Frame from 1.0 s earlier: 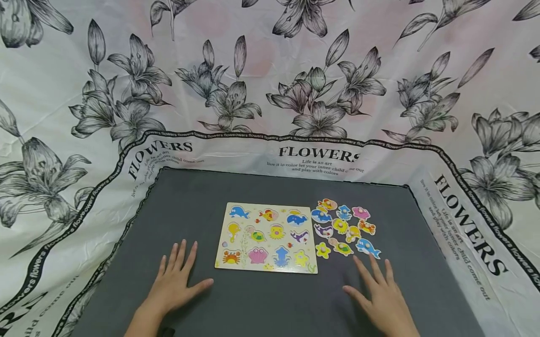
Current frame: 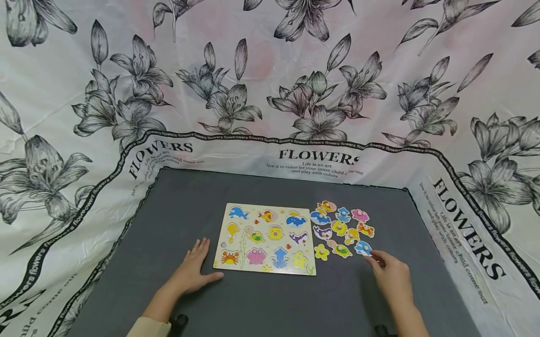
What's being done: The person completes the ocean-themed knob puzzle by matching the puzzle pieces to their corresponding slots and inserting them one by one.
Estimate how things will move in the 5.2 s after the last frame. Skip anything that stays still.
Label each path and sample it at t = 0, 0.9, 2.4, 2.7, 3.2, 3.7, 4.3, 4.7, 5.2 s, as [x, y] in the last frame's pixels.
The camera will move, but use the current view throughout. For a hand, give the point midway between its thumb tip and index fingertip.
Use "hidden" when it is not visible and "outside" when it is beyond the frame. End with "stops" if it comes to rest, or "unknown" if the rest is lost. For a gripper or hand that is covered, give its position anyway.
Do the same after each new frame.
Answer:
light blue dolphin puzzle piece: [364, 249] [364, 250] [360, 242] [353, 236] [337, 227] [321, 224] [301, 218] [290, 215] [273, 212]
right hand: [370, 253] [370, 248] [366, 240] [359, 235] [342, 225] [326, 222] [305, 216] [295, 213] [277, 210]

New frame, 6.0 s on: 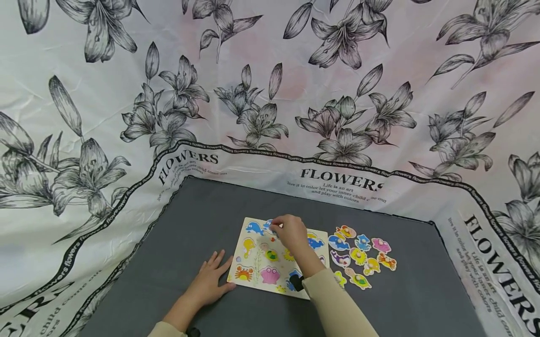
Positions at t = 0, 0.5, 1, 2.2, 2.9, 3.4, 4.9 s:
light blue dolphin puzzle piece: [270, 226] [262, 226] [254, 226] stops
right hand: [274, 224] [267, 223] [260, 223] [257, 225] [256, 225] [263, 219] [324, 217]

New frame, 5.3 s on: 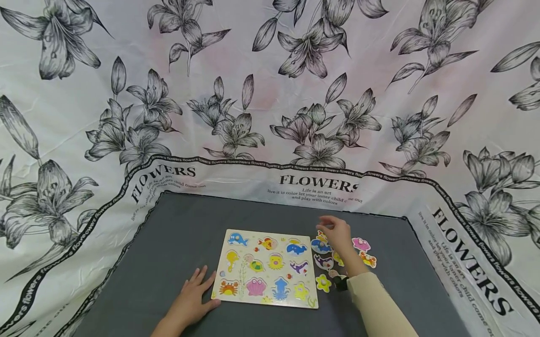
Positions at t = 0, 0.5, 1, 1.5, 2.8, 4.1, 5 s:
orange and yellow fish puzzle piece: [322, 236] [322, 236] [323, 235] [323, 234] [306, 226] [278, 231] [267, 242]
right hand: [321, 221] [329, 225] [330, 230] [329, 231] [310, 224] [282, 228] [272, 237]

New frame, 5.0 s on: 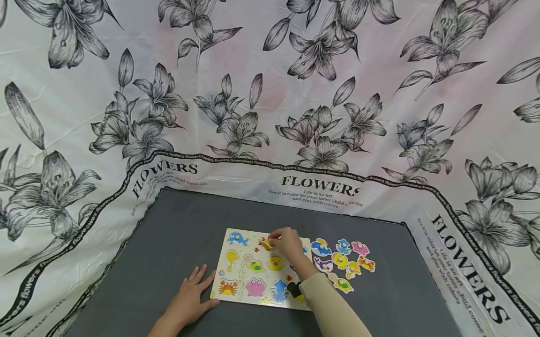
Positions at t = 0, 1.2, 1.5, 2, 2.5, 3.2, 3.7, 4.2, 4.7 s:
right hand: [273, 238] [269, 236] [273, 229] [285, 227] [302, 227] [320, 234] [323, 243] [324, 245] [322, 239]

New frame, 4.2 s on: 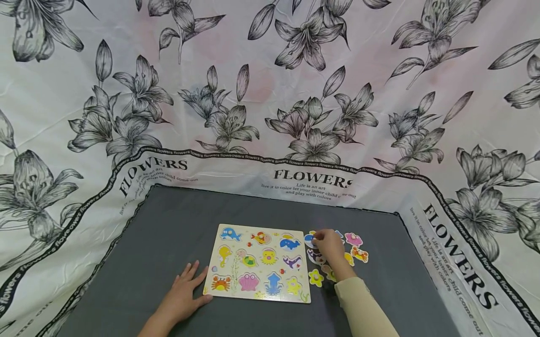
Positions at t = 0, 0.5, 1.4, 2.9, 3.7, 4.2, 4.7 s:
dark blue whale puzzle piece: [312, 240] [311, 236] [294, 238] [289, 242] stops
right hand: [317, 238] [315, 232] [299, 234] [291, 238] [305, 229] [324, 236] [340, 244]

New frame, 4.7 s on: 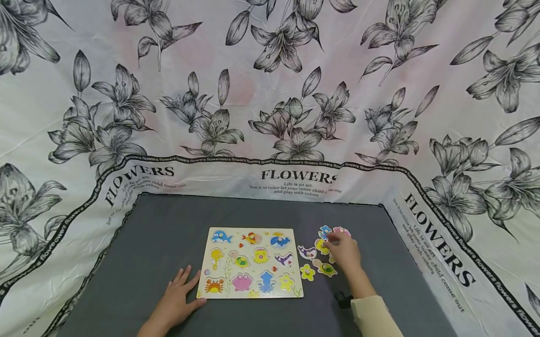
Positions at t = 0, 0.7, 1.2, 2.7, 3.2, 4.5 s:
yellow seahorse puzzle piece: [332, 256] [333, 254] [333, 255] [299, 244] [284, 241] [244, 239]
right hand: [329, 238] [337, 250] [337, 251] [301, 239] [288, 237] [247, 235]

